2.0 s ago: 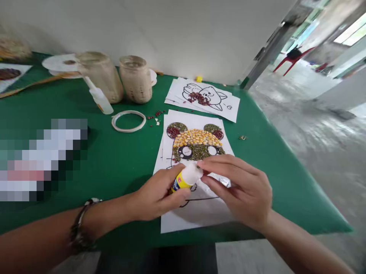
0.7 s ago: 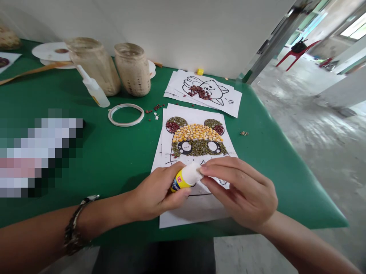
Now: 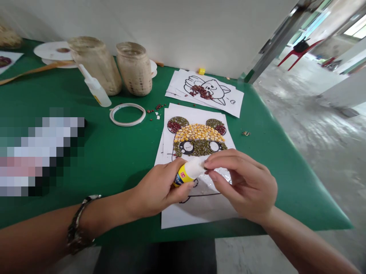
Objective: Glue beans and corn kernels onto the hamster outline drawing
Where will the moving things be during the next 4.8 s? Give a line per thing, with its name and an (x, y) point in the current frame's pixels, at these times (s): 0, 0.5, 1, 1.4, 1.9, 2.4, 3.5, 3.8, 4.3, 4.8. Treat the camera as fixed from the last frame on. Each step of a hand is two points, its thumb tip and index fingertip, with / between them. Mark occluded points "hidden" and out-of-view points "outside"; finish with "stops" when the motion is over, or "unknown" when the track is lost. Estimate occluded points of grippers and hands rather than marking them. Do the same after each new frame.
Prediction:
yellow and white glue stick: (189, 171) (189, 172) (167, 143) (162, 141) (161, 141) (162, 141) (186, 179) (186, 180) (184, 176) (183, 175)
small green mung bean: (204, 164) (205, 163) (204, 158) (183, 155) (181, 153) (181, 153) hidden hidden hidden hidden
left hand: (188, 179)/(187, 177) (190, 180)/(187, 178) (173, 147)/(170, 157) (168, 138)/(165, 153) (167, 138)/(164, 151) (168, 139)/(165, 150) (189, 187)/(184, 186) (189, 190)/(185, 188) (188, 186)/(184, 191) (190, 186)/(184, 189)
right hand: (210, 171)/(205, 170) (208, 172)/(205, 171) (206, 160)/(204, 162) (186, 153)/(184, 158) (185, 154)/(183, 156) (186, 154)/(182, 156) (206, 164)/(205, 165) (206, 170)/(195, 171) (203, 173)/(190, 169) (202, 172)/(194, 169)

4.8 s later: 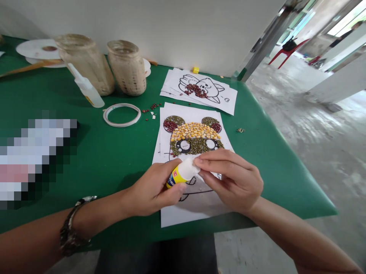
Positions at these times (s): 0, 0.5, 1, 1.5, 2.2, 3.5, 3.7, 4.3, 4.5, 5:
yellow and white glue stick: (181, 173) (181, 166) (166, 142) (166, 144) (168, 146) (168, 145) (168, 145) (169, 144) (170, 146) (175, 150)
left hand: (188, 183)/(182, 187) (184, 173)/(181, 173) (170, 147)/(165, 159) (171, 148)/(165, 159) (173, 150)/(167, 161) (173, 150)/(165, 160) (173, 151)/(166, 161) (173, 150)/(171, 162) (175, 152)/(175, 162) (178, 155)/(172, 163)
right hand: (200, 169)/(192, 166) (199, 164)/(192, 162) (188, 163)/(180, 151) (179, 180)/(180, 153) (183, 152)/(181, 153) (188, 156)/(183, 160) (189, 153)/(183, 155) (187, 154)/(182, 156) (187, 156)/(183, 159) (188, 160)/(183, 160)

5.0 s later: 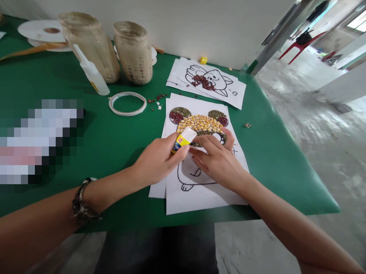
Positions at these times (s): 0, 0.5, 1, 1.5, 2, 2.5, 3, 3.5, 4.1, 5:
yellow and white glue stick: (183, 141) (182, 137) (176, 131) (191, 158) (194, 172) (193, 164) (190, 158) (188, 159) (186, 156) (176, 135)
left hand: (186, 146)/(179, 153) (187, 143)/(185, 150) (181, 135)/(184, 144) (195, 166)/(189, 166) (207, 191)/(197, 176) (199, 171)/(197, 171) (196, 165)/(194, 163) (194, 163)/(193, 162) (191, 161)/(193, 157) (181, 139)/(177, 144)
right hand: (195, 151)/(189, 151) (201, 147)/(200, 153) (197, 147)/(192, 149) (214, 139)/(210, 139) (216, 153)/(210, 153) (215, 153)/(205, 156) (212, 156)/(198, 150) (207, 157)/(198, 153) (206, 157)/(199, 151) (192, 178)/(191, 145)

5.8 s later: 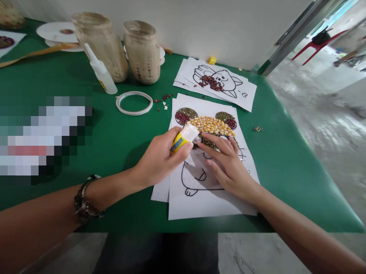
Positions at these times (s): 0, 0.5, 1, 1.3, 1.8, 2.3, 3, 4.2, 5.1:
yellow and white glue stick: (183, 139) (184, 138) (185, 141) (188, 148) (193, 168) (192, 165) (192, 165) (178, 135) (181, 137)
left hand: (188, 143)/(184, 149) (189, 143)/(184, 149) (190, 146)/(186, 152) (191, 151)/(192, 153) (204, 177)/(197, 176) (202, 174)/(195, 176) (202, 173)/(198, 175) (192, 139)/(182, 146) (192, 141)/(183, 149)
right hand: (207, 159)/(194, 146) (205, 160)/(196, 148) (213, 168)/(209, 170) (213, 169)/(212, 172) (221, 161)/(214, 168) (214, 167)/(205, 159) (211, 166)/(206, 161) (196, 176)/(197, 149) (201, 158)/(195, 151)

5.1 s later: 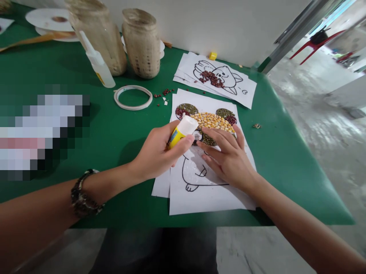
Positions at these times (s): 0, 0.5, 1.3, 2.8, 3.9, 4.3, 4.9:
yellow and white glue stick: (182, 132) (182, 131) (182, 132) (159, 201) (174, 216) (148, 171) (156, 103)
hamster drawing with seed mosaic: (207, 149) (207, 149) (207, 149) (207, 149) (216, 150) (212, 147) (212, 147)
left hand: (194, 136)/(185, 144) (195, 138)/(183, 148) (193, 138)/(183, 145) (166, 205)/(171, 186) (178, 232)/(186, 202) (158, 180)/(167, 167) (161, 107)/(158, 110)
right hand: (202, 154)/(195, 147) (200, 141)/(196, 146) (204, 140)/(203, 142) (255, 121)/(250, 120) (248, 122)/(252, 118) (255, 114)/(256, 118) (161, 38)/(157, 0)

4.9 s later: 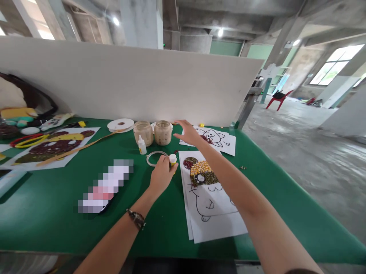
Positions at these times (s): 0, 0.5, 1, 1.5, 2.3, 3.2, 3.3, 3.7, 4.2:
yellow and white glue stick: (173, 161) (167, 158) stops
beige jar of red beans: (163, 133) (163, 133) (198, 144) (202, 203) (194, 201) (194, 177) (196, 173) (197, 165) (195, 166)
handful of red beans: (206, 139) (206, 139) (206, 139) (206, 139) (200, 137) (214, 136) (212, 133) (208, 137) (204, 143)
left hand: (176, 163)/(174, 165) (168, 164)/(166, 157) (177, 171)/(161, 147) (209, 219)/(197, 172) (191, 202)/(188, 179) (197, 186)/(190, 159) (201, 181)/(193, 156) (203, 173)/(191, 150) (199, 174)/(188, 151)
right hand: (174, 134)/(173, 124) (160, 134)/(161, 131) (203, 156)/(206, 159) (226, 219)/(219, 220) (196, 137)/(199, 134) (208, 125)/(208, 126) (208, 123)/(206, 124) (205, 123)/(206, 131) (200, 134)/(201, 138)

